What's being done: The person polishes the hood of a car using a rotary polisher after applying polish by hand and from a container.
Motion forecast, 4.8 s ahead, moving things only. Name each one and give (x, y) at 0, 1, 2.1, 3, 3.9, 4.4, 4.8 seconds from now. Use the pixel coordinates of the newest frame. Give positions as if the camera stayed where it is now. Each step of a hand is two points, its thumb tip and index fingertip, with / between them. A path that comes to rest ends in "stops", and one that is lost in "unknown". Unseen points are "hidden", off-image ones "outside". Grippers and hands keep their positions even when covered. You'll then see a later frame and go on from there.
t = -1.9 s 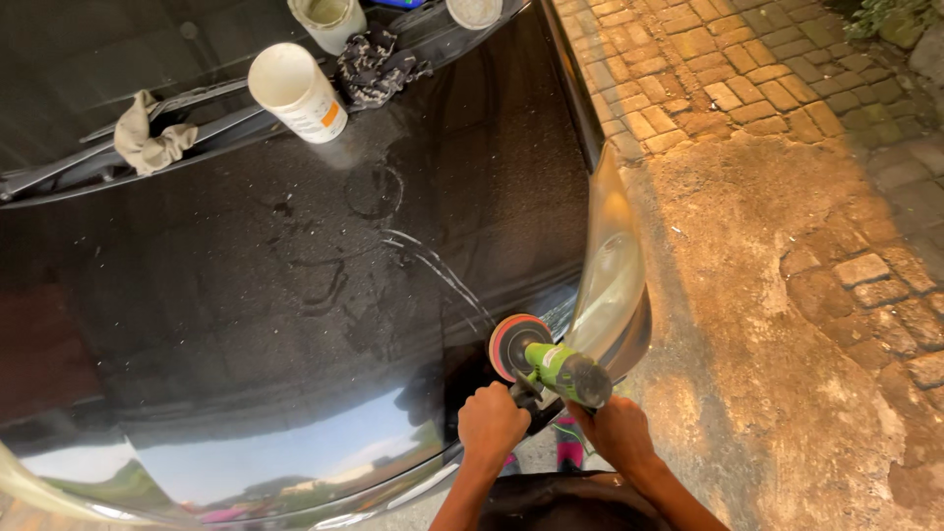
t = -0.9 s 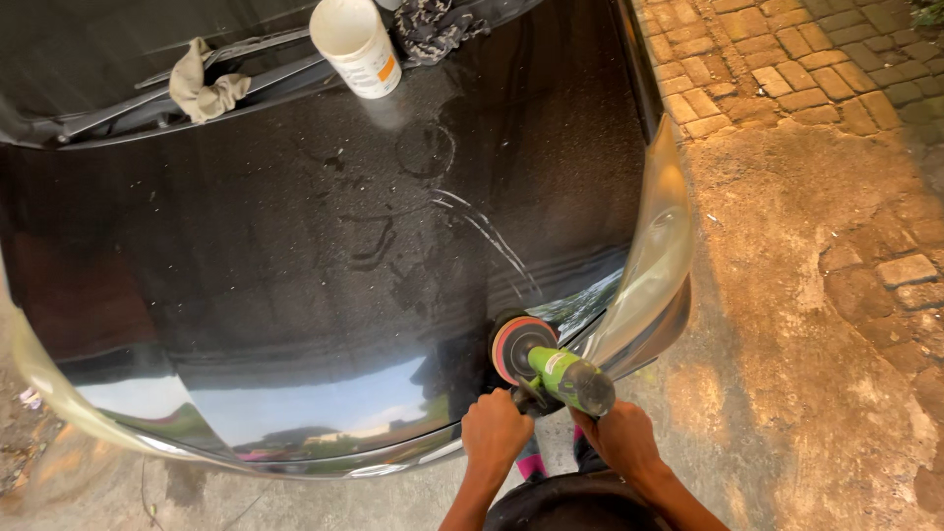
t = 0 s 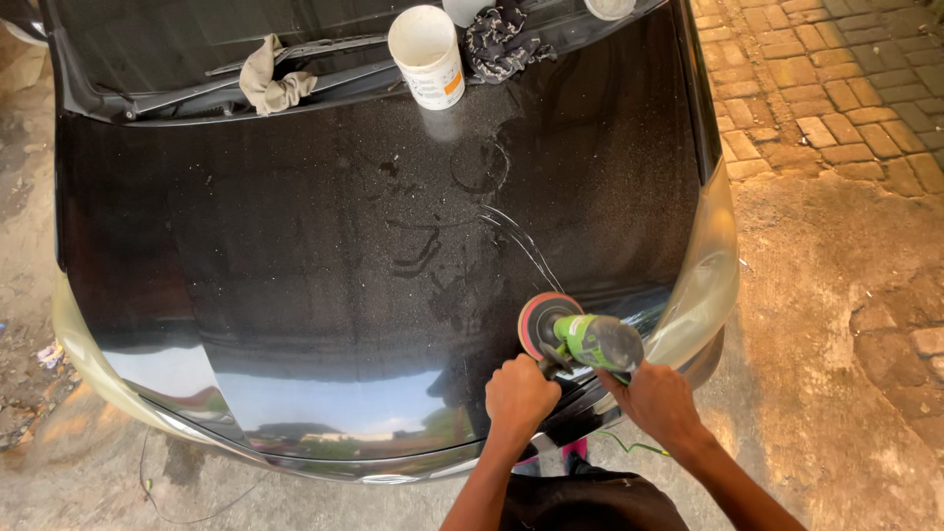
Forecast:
green rotary polisher: (577, 335) (585, 374) (589, 344) (545, 445) (543, 460) (571, 412) (559, 454)
left hand: (542, 379)/(530, 373) (552, 420)/(540, 417) (557, 393)/(545, 387) (501, 493)/(492, 487) (500, 504)/(490, 495) (527, 454)/(515, 445) (519, 500)/(507, 491)
right hand: (600, 372)/(640, 394) (610, 416)/(645, 432) (613, 386)/(641, 400) (559, 493)/(575, 492) (553, 507)/(566, 509) (581, 457)/(598, 469) (572, 501)/(582, 499)

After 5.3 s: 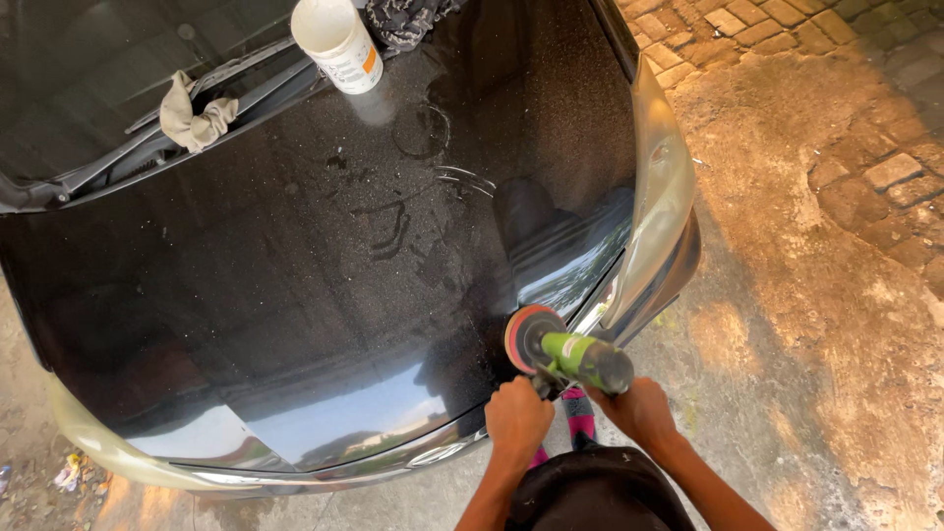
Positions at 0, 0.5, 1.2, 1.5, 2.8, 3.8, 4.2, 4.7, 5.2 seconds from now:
green rotary polisher: (566, 351) (568, 285) (570, 264) (573, 285) (586, 320) (625, 287) (622, 290) (622, 294) (650, 242)
left hand: (541, 400)/(528, 397) (541, 331)/(528, 327) (548, 316)/(532, 313) (549, 333)/(537, 331) (563, 367)/(550, 367) (603, 333)/(588, 330) (598, 336)/(585, 333) (593, 341)/(580, 336) (621, 279)/(609, 275)
right hand: (589, 389)/(603, 390) (590, 316)/(613, 324) (595, 300)/(622, 311) (596, 319)/(618, 325) (610, 353)/(622, 350) (645, 321)/(660, 319) (642, 325)/(655, 319) (640, 329)/(650, 324) (666, 276)/(685, 281)

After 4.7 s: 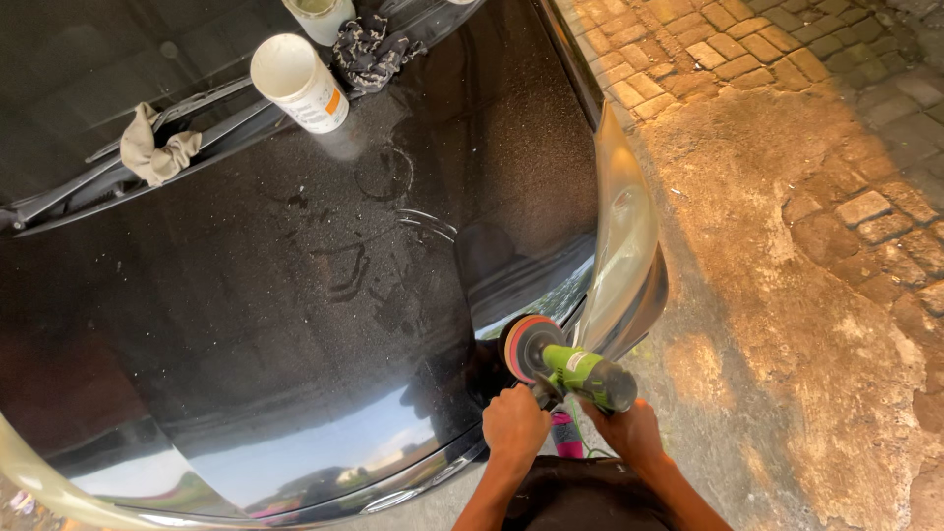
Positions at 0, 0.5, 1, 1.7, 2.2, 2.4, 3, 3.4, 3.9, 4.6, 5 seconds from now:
green rotary polisher: (568, 364) (599, 311) (578, 344) (604, 217) (609, 247) (605, 299) (578, 326) (581, 271) (553, 302) (533, 315) (511, 257)
left hand: (536, 413)/(525, 406) (567, 349)/(557, 344) (549, 389)/(537, 384) (591, 254)/(562, 254) (583, 288)/(565, 281) (575, 341)/(564, 336) (553, 372)/(539, 367) (556, 315)/(544, 311) (535, 350)/(521, 348) (516, 368)/(501, 364) (494, 307)/(480, 305)
right hand: (584, 402)/(596, 396) (613, 347)/(633, 351) (597, 378)/(612, 379) (621, 244)/(654, 256) (624, 280)/(646, 286) (620, 335)/(640, 339) (600, 361)/(621, 366) (601, 298)/(632, 307) (579, 329)/(611, 336) (559, 344)/(588, 335) (531, 285)/(573, 279)

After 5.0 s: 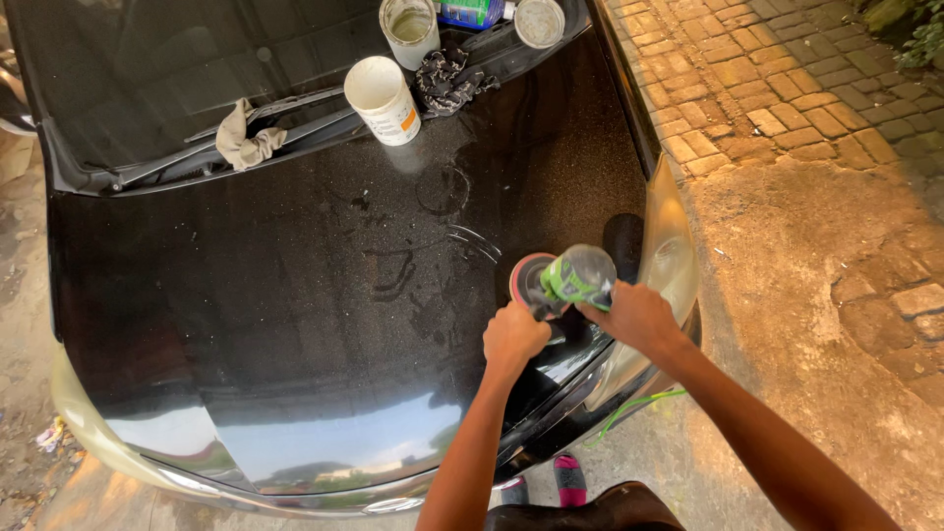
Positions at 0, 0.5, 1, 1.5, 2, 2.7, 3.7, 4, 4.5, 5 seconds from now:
green rotary polisher: (562, 280) (548, 328) (543, 329) (550, 422) (568, 420) (559, 441) (640, 293) (648, 224) (651, 284) (657, 176)
left hand: (540, 326)/(526, 323) (530, 375)/(515, 373) (521, 375)/(509, 376) (528, 474)/(520, 472) (538, 465)/(529, 464) (527, 492)/(519, 489) (617, 337)/(600, 331) (628, 264)/(610, 262) (629, 328)/(613, 322) (660, 208)/(621, 223)
right hand: (579, 309)/(621, 310) (572, 356)/(604, 342) (570, 361)/(603, 352) (580, 456)/(598, 442) (589, 461)/(608, 462) (580, 483)/(597, 482) (661, 321)/(695, 330) (666, 252)/(707, 260) (672, 311)/(708, 321) (672, 203)/(706, 216)

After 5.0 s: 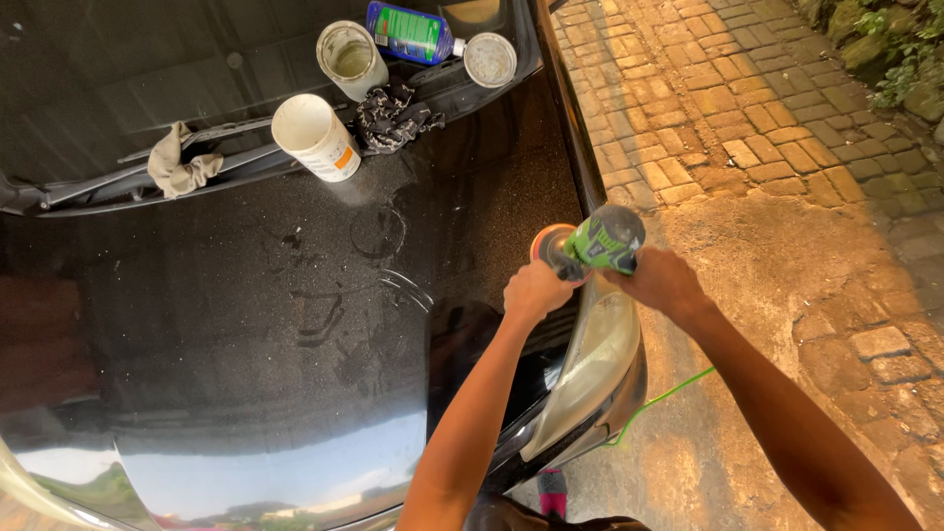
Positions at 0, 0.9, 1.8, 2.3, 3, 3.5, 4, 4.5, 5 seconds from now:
green rotary polisher: (587, 245) (577, 376) (552, 337) (557, 249) (530, 401) (519, 304) (509, 363) (494, 354) (486, 389)
left hand: (585, 282)/(548, 291) (542, 428)/(532, 420) (532, 387)/(517, 383) (535, 296)/(523, 300) (512, 460)/(502, 459) (501, 353)/(490, 353) (491, 418)/(479, 416) (476, 405)/(467, 405) (468, 446)/(458, 446)
right hand: (601, 275)/(638, 288) (596, 416)/(626, 425) (571, 370)/(615, 372) (573, 280)/(615, 277) (560, 436)/(585, 419) (540, 332)/(577, 323) (539, 395)/(568, 366) (520, 383)/(552, 361) (519, 422)/(545, 389)

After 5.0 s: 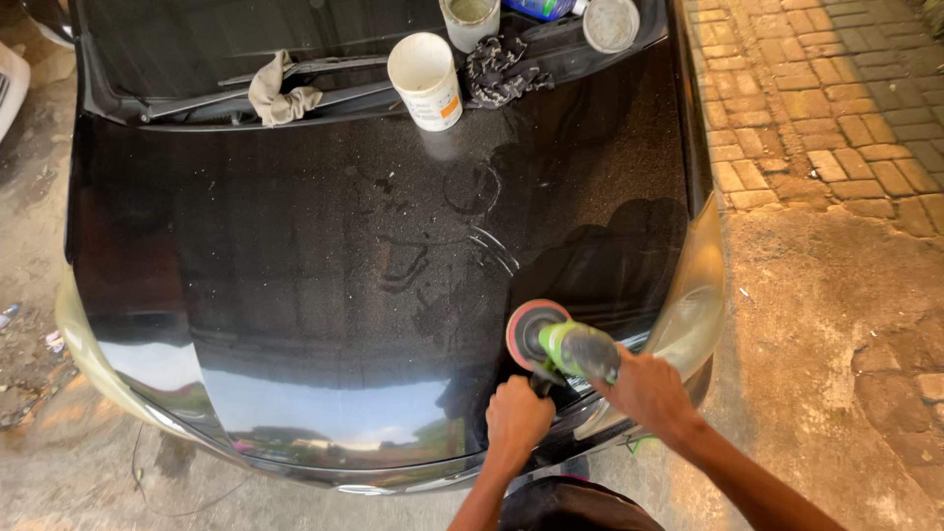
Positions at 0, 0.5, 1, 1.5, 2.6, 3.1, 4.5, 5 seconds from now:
green rotary polisher: (562, 344) (546, 354) (544, 405) (510, 491) (654, 402) (567, 446) (549, 441) (400, 415)
left hand: (541, 393)/(528, 393) (525, 404)/(514, 407) (523, 459)/(509, 457) outside (612, 439)/(601, 433) (537, 494)/(528, 489) (499, 457)/(490, 429) (434, 456)/(367, 426)
right hand: (592, 379)/(619, 354) (578, 391)/(599, 368) (577, 455)/(591, 429) (541, 530)/(558, 515) (659, 440)/(675, 422) (589, 490)/(606, 471) (544, 497)/(558, 436) (418, 445)/(432, 424)

